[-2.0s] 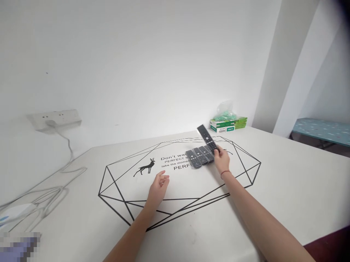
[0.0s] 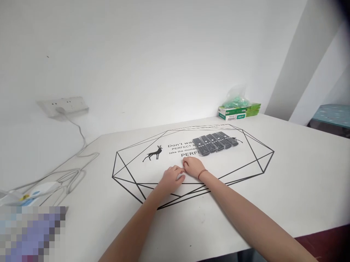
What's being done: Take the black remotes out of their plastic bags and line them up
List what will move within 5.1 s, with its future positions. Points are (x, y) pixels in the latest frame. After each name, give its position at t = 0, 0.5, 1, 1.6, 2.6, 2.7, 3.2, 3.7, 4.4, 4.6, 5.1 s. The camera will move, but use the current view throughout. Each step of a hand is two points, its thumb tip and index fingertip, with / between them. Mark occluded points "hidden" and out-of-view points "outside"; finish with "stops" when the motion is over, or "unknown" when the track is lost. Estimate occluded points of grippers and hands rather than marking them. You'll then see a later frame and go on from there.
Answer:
black remote control: (201, 147) (200, 145) (190, 156) (157, 153) (173, 161) (174, 159) (173, 161) (172, 161) (173, 162) (172, 161) (174, 159)
clear plastic bag: (201, 148) (200, 145) (190, 157) (156, 153) (121, 166) (127, 165) (146, 163) (147, 163) (140, 165) (140, 166) (143, 163)
left hand: (184, 175)/(186, 174) (182, 175)/(188, 173) (182, 168)/(184, 167) (156, 153)/(161, 150) (116, 156)/(118, 154) (128, 160)/(130, 160) (154, 166)/(149, 166) (154, 168)/(149, 165) (143, 173)/(147, 169) (143, 174)/(146, 170) (145, 172)/(148, 166)
right hand: (186, 163)/(184, 166) (201, 149)/(203, 148) (187, 161)/(192, 158) (166, 176)/(167, 178) (182, 176)/(184, 172) stops

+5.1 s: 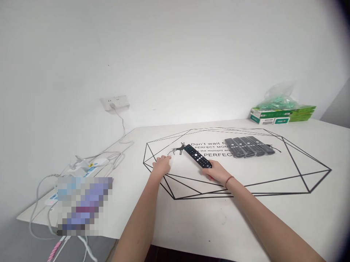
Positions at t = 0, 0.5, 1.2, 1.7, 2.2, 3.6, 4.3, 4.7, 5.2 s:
black remote control: (197, 156) (192, 151) (196, 152) (195, 154) (184, 152) (181, 153) stops
black battery cover: hidden hidden (199, 163) (198, 166) (199, 171) (194, 174) (186, 173) (182, 173) (176, 168)
left hand: (169, 164)/(172, 159) (188, 151)/(194, 150) (191, 152)/(196, 149) (196, 156)/(200, 156) (187, 151)/(189, 152) (183, 161)/(184, 163) (180, 158)/(182, 160) (179, 156)/(180, 157) (175, 159)/(177, 160)
right hand: (203, 173)/(207, 170) (193, 162)/(190, 165) (195, 161)/(197, 161) (196, 159)/(194, 162) (196, 162)/(197, 168) (192, 177)/(194, 173) (189, 179)/(185, 172) (188, 178)/(183, 171) (180, 174)/(178, 165)

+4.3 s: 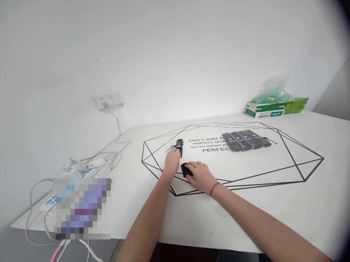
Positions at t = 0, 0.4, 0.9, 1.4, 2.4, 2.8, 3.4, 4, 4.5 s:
black remote control: (231, 142) (231, 142) (231, 142) (232, 140) (193, 145) (188, 157) (193, 160) stops
clear plastic bag: (231, 143) (231, 143) (231, 143) (232, 140) (193, 143) (184, 147) (155, 158) (167, 158) (168, 157)
black battery cover: (186, 170) (182, 169) (176, 165) (179, 163) stops
left hand: (178, 155)/(180, 156) (178, 152)/(179, 153) (173, 156)/(175, 157) (182, 154)/(181, 150) (189, 146)/(192, 142) (175, 142)/(179, 137) (151, 147)/(152, 147) (164, 148)/(162, 146) (174, 154)/(172, 152)
right hand: (189, 175)/(185, 168) (188, 174)/(182, 168) (179, 171)/(177, 162) (230, 143)/(241, 137) (191, 161)/(195, 155) (189, 166)/(189, 166) (191, 170)/(195, 168) (192, 168)/(196, 167) (192, 166)/(195, 167)

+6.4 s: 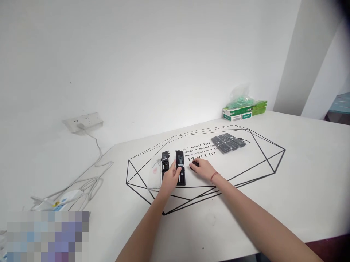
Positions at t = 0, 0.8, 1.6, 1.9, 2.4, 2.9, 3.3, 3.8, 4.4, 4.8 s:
black remote control: (180, 168) (173, 162) stops
black remote control: (221, 145) (221, 145) (221, 145) (221, 145) (219, 144) (200, 158) (174, 156) (171, 168) (188, 157) (185, 160)
clear plastic bag: (221, 146) (221, 146) (221, 146) (221, 146) (219, 144) (200, 159) (173, 156) (157, 151) (145, 172) (153, 175)
black battery cover: (195, 164) (189, 171) (171, 179) (170, 178) stops
left hand: (180, 167)/(176, 160) (178, 172)/(176, 173) (164, 166)/(166, 168) (165, 169)/(168, 169) (165, 170)/(167, 170) (178, 167)/(181, 165) (176, 160)/(179, 158) (160, 158)/(164, 152) (139, 163)/(139, 163) (153, 165)/(152, 161)
right hand: (191, 164)/(192, 167) (189, 173)/(188, 171) (179, 183)/(173, 176) (178, 180)/(172, 175) (223, 151)/(229, 148) (195, 158)/(198, 161) (176, 175)/(180, 170) (174, 190)/(175, 183) (192, 171)/(194, 169) (190, 173)/(192, 171)

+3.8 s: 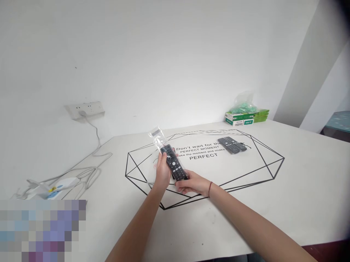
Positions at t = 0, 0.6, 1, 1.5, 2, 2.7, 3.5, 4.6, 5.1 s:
black remote control: (174, 164) (191, 155) (187, 157) (186, 157) (191, 151) (188, 153) (180, 150) (182, 156) (181, 156)
clear plastic bag: (164, 145) (146, 165) (154, 169) (156, 164) (158, 167) stops
black battery cover: hidden hidden hidden hidden hidden (196, 163) (200, 162) (198, 166) (187, 172)
left hand: (165, 152)/(169, 147) (141, 156)/(141, 156) (154, 159)/(154, 156) (165, 156)/(164, 151) (195, 155)/(192, 151) (190, 155)/(193, 157) (181, 152)/(183, 152) (186, 165)/(184, 165) (178, 161)/(182, 161)
right hand: (177, 185)/(177, 179) (194, 169)/(196, 168) (192, 171)/(194, 169) (190, 160)/(191, 167) (196, 154)/(191, 158) (193, 155)/(192, 161) (198, 157)/(198, 163) (197, 166)/(196, 165) (189, 178)/(184, 170)

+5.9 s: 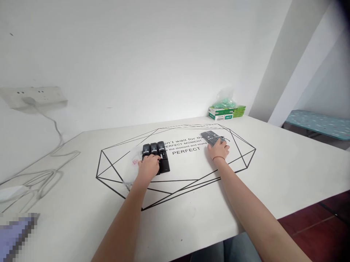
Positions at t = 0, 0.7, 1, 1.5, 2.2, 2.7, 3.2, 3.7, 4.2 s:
black remote control: (211, 139) (183, 149) (167, 145) (164, 148) (164, 156) (171, 158) (171, 157) (179, 150) (182, 143)
clear plastic bag: (211, 139) (183, 150) (167, 145) (160, 138) (143, 143) (129, 166) (131, 165) (132, 161) (134, 167)
left hand: (157, 160)/(161, 159) (167, 154)/(169, 157) (170, 150)/(171, 149) (162, 145)/(163, 139) (144, 141)/(146, 138) (130, 155)/(127, 153) (135, 160)/(134, 156) (137, 150)/(135, 141) (181, 146)/(183, 149)
right hand: (211, 145)/(218, 141) (181, 152)/(180, 155) (168, 165)/(168, 166) (168, 168)/(169, 164) (170, 175)/(171, 168) (179, 170)/(180, 167) (179, 170)/(180, 166) (178, 161)/(183, 161) (181, 152)/(185, 148)

